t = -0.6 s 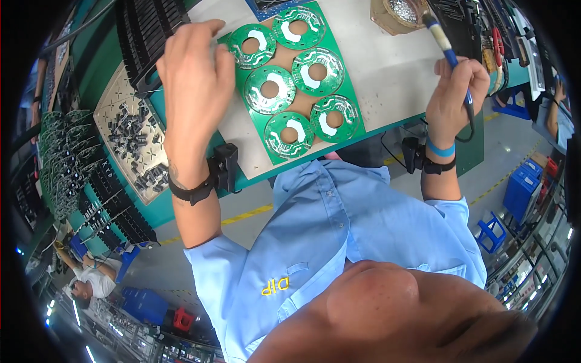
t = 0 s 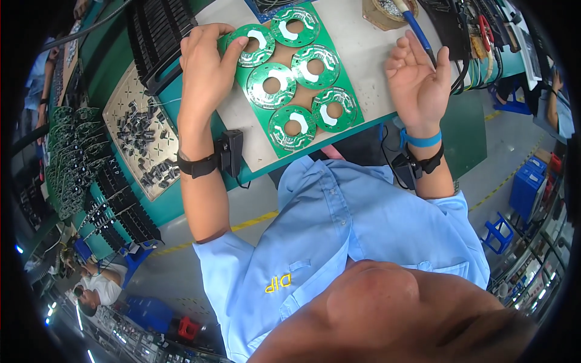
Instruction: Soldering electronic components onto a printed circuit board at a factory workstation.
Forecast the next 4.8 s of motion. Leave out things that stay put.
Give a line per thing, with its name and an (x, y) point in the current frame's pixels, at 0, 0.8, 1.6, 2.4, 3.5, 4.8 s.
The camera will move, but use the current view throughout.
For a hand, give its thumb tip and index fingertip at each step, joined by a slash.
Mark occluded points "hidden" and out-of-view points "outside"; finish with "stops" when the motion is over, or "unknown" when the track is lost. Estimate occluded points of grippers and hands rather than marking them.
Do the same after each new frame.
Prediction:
green circuit board panel with six rings: (292, 78) (294, 81) (289, 88) (287, 90) (283, 100) (280, 108)
blue-handled soldering iron: (413, 25) (414, 26) (414, 26) (414, 26) (414, 26) (436, 62)
left hand: (243, 40)/(230, 28) (227, 52)/(211, 38) (212, 80)/(195, 63) (207, 90)/(187, 74) (221, 42)/(213, 28) (162, 107)/(165, 97)
right hand: (441, 53)/(409, 29) (356, 88)/(349, 71) (358, 93)/(351, 76) (358, 99)/(353, 83) (343, 132)/(336, 117) (445, 74)/(440, 49)

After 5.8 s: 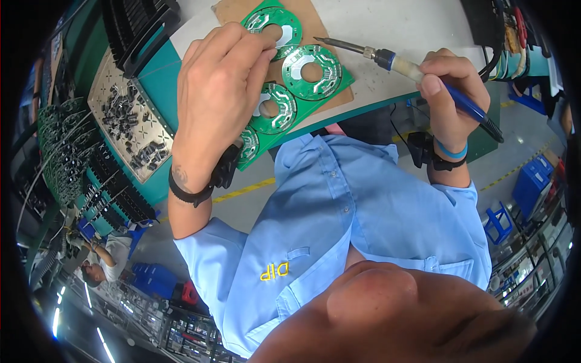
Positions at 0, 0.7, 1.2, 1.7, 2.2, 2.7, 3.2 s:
blue-handled soldering iron: (425, 80) (417, 77) (414, 81) (456, 43) (467, 15) outside outside
thin solder wire: hidden (158, 58) (162, 52) (125, 102) (142, 107) stops
left hand: (266, 54)/(270, 40) (272, 57)/(277, 45) (273, 58)/(278, 46) (206, 61)/(206, 51) (184, 117)/(171, 102) (214, 131)/(191, 119) (238, 135)/(214, 121)
right hand: (422, 79)/(420, 66) (406, 76)/(409, 69) (400, 79)/(405, 71) (451, 53)/(449, 37) (484, 52)/(480, 28) (485, 33)/outside (372, 49)/(366, 26)

